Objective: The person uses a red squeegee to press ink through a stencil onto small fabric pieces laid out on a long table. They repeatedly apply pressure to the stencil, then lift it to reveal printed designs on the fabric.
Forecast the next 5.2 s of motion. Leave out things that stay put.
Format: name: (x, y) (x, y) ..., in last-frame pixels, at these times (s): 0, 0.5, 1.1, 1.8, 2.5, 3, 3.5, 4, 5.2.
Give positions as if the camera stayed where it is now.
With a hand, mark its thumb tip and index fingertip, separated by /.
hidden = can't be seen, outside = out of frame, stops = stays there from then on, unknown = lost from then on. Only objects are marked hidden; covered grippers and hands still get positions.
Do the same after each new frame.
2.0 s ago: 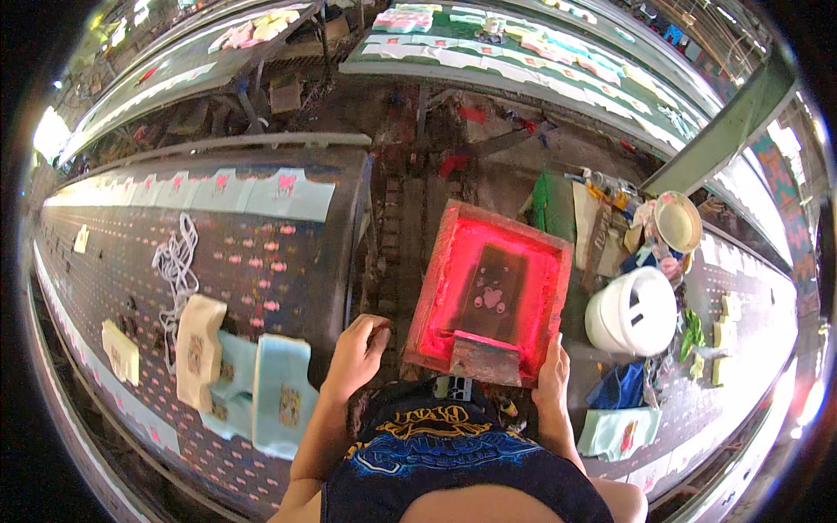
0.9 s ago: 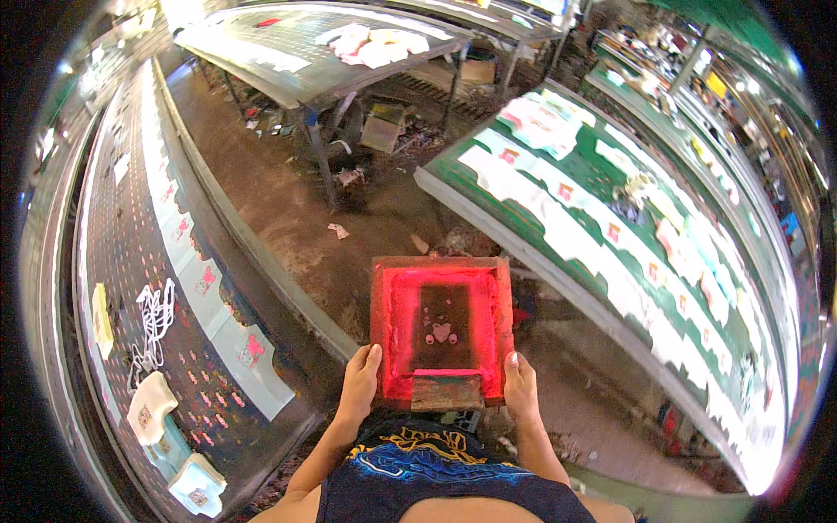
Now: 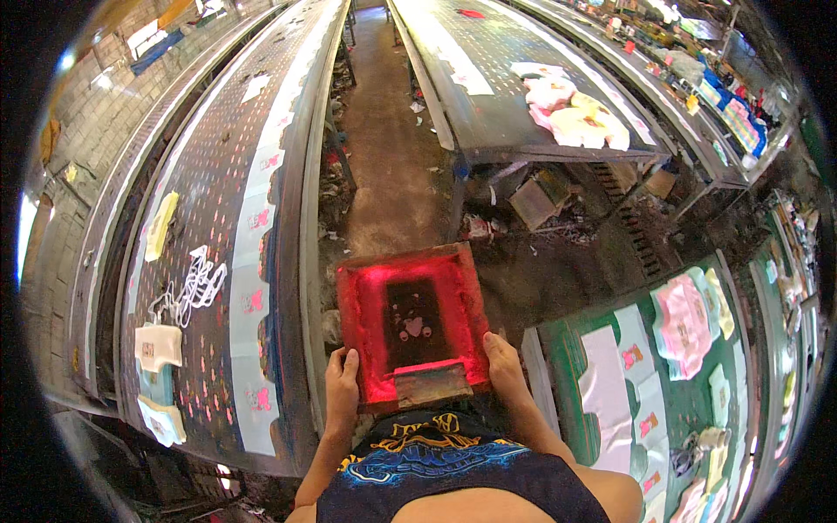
red-inked wooden screen printing frame: (413, 324) (483, 186) (592, 182) (681, 197) (729, 205) (748, 223) (749, 208) (756, 196) (755, 175)
left hand: (352, 348)/(356, 347) (432, 188)/(432, 193) (561, 155)/(560, 162) (665, 168)/(662, 174) (721, 187)/(716, 192) (743, 208)/(737, 210) (743, 198)/(739, 201) (752, 188)/(749, 190) (755, 175)/(753, 176)
right hand: (487, 334)/(475, 340) (537, 214)/(526, 222) (616, 219)/(605, 227) (693, 228)/(685, 230) (738, 227)/(733, 231) (755, 241)/(750, 244) (759, 223)/(755, 225) (765, 210)/(761, 213) (762, 183)/(759, 184)

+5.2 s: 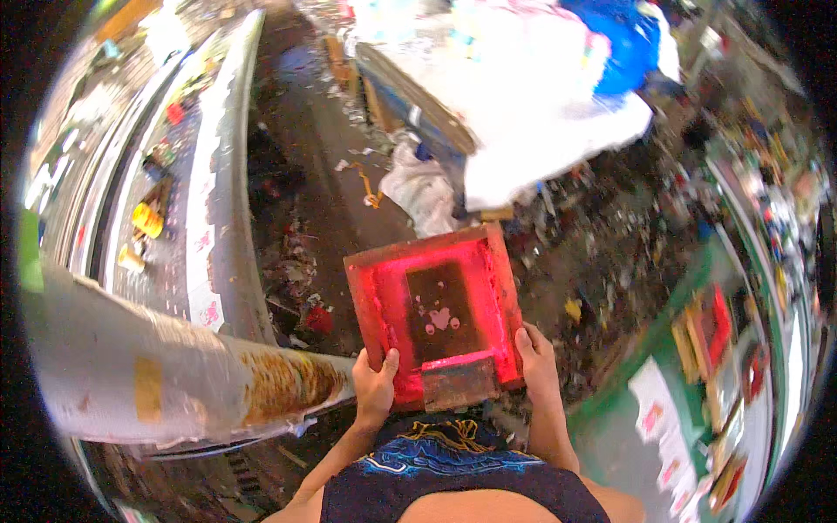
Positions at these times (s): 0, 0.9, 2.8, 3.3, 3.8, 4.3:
red-inked wooden screen printing frame: (437, 315) (290, 208) (210, 135) (214, 140) (217, 131) (220, 113)
small light blue rag: hidden hidden (172, 167) (177, 155) (212, 96) (219, 104)
left hand: (393, 348)/(391, 346) (288, 242)/(293, 251) (227, 118)/(228, 128) (230, 123)/(231, 133) (223, 133)/(224, 141) (223, 115)/(223, 125)
right hand: (516, 330)/(509, 324) (355, 134)/(353, 144) (180, 166)/(174, 169) (178, 153)/(177, 154) (212, 98)/(210, 98) (218, 101)/(214, 103)

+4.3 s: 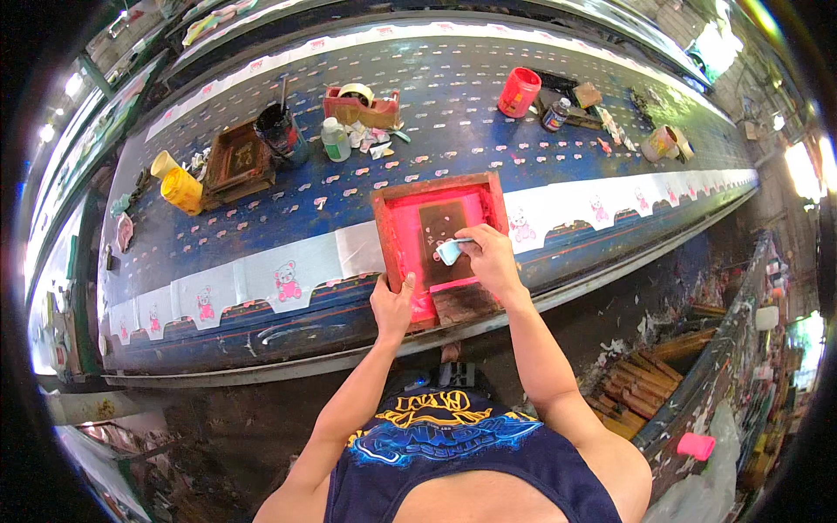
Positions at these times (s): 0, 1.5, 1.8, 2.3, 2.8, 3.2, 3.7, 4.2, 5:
red-inked wooden screen printing frame: (442, 248) (461, 245) stops
small light blue rag: (450, 251) (461, 235) (468, 225) (449, 219) (445, 242) (444, 232) (452, 244) (450, 226) (456, 240)
left hand: (412, 273)/(400, 271) (431, 269)/(418, 266) stops
right hand: (464, 244)/(459, 235) (467, 240)/(463, 237) (475, 233)/(468, 228) (456, 228)/(454, 227) (453, 255)/(451, 255) (456, 245)/(454, 244) (459, 254)/(460, 252) (457, 236)/(454, 234) (467, 249)/(465, 250)

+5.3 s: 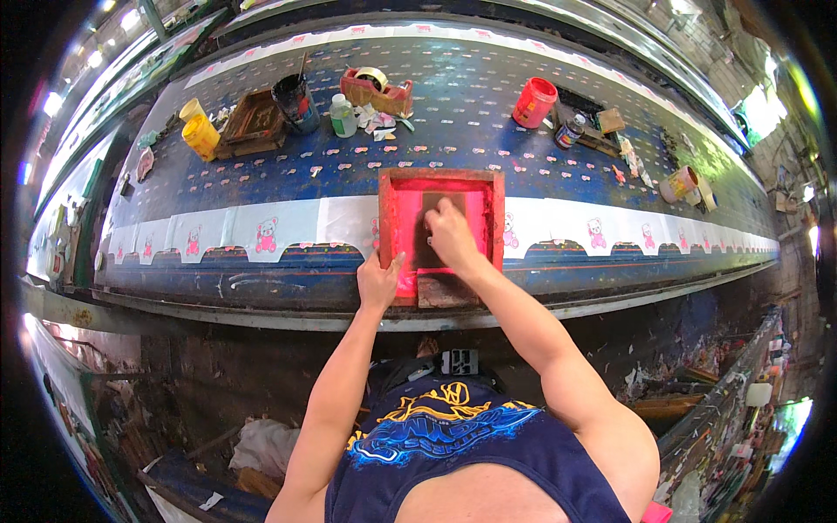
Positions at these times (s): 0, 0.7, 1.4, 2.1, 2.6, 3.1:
small light blue rag: (429, 218) (446, 227) (425, 215) (498, 242) (504, 211) (488, 158)
right hand: (435, 225)/(435, 223) (452, 232)/(452, 233) (431, 222)/(430, 219) (498, 240)/(503, 236) (511, 210)/(513, 201) (491, 159)/(493, 146)

